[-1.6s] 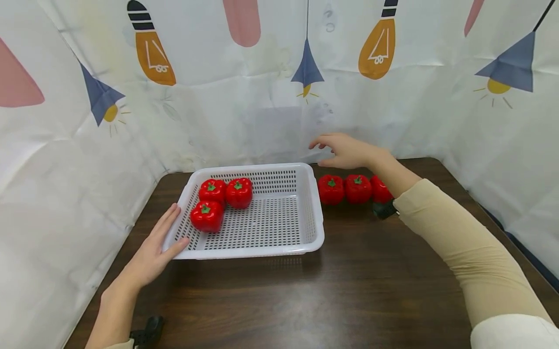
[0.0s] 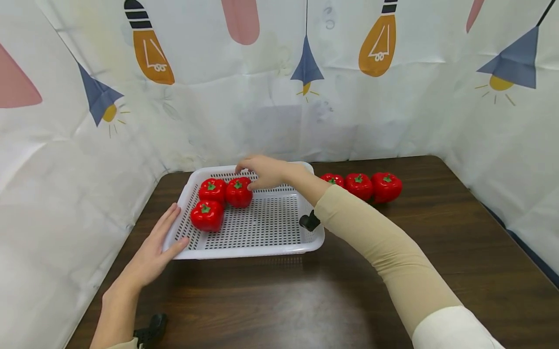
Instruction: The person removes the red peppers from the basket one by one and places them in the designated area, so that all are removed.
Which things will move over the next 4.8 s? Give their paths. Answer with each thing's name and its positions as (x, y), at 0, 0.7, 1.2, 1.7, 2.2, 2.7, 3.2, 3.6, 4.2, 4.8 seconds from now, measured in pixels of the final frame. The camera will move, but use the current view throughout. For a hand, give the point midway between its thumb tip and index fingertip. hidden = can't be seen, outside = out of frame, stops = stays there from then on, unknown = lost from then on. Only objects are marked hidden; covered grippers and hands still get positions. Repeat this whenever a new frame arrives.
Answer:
red bell pepper: (238, 192) (238, 192) (237, 195) (240, 196) (247, 204) (252, 203) (266, 199) (278, 194) (301, 186) (325, 186)
right hand: (232, 182) (224, 190) (224, 197) (226, 201) (233, 209) (239, 208) (255, 206) (269, 200) (295, 194) (319, 191)

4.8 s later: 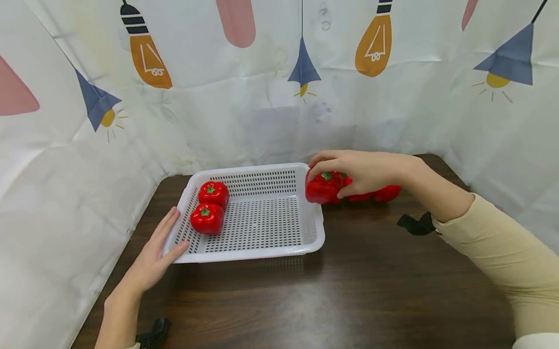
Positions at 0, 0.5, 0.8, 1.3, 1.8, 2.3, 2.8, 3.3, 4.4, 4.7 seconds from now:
red bell pepper: (323, 187) (340, 189) (345, 197) (343, 214) (343, 217) (341, 213) (339, 210) (337, 206) stops
right hand: (317, 192) (335, 194) (338, 202) (336, 221) (337, 223) (335, 218) (334, 215) (335, 204) (283, 188) (262, 195)

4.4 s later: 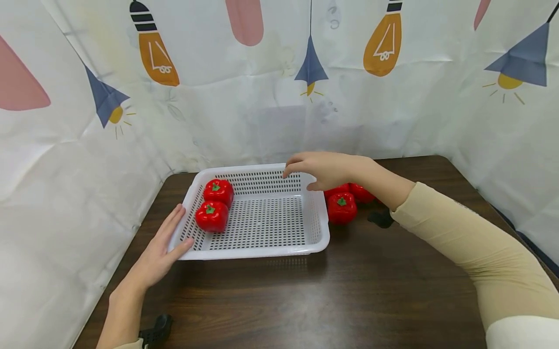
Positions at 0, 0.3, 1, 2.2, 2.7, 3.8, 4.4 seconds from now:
red bell pepper: (211, 216) (211, 216) (211, 216) (211, 218) (212, 219) (230, 224) (247, 220)
right hand: (288, 187) (267, 194) (234, 213) (204, 220) (201, 223) (215, 229) (233, 225)

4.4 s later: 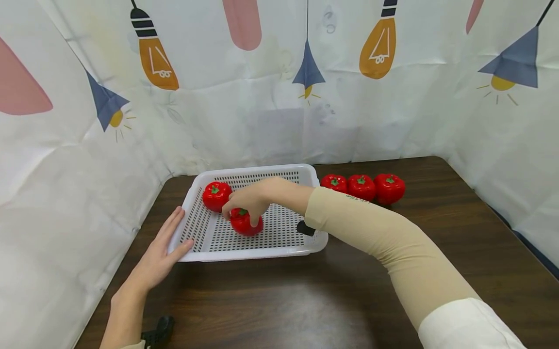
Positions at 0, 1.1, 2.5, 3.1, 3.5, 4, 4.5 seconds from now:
red bell pepper: (246, 221) (273, 199) (337, 187) (362, 189) (371, 200) (375, 212) (373, 213)
right hand: (232, 226) (262, 204) (330, 193) (359, 193) (367, 204) (369, 215) (367, 219)

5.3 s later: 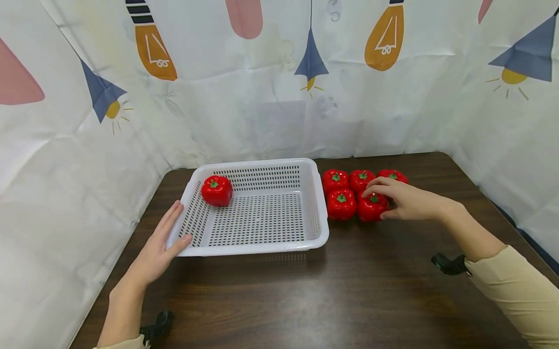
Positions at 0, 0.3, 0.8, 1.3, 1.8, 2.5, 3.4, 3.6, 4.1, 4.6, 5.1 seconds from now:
right hand: (366, 210) (362, 204) (345, 186) (319, 179) (293, 180) (263, 183) (221, 191) (214, 193) (203, 195) stops

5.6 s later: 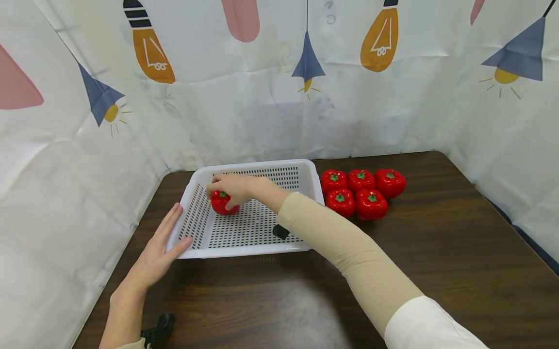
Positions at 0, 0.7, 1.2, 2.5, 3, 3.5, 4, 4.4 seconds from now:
red bell pepper: (224, 202) (238, 205) (247, 204) (270, 202) (302, 183) (339, 168) (368, 165) (384, 165)
right hand: (206, 205) (221, 209) (229, 207) (256, 215) (292, 195) (334, 177) (364, 172) (378, 172)

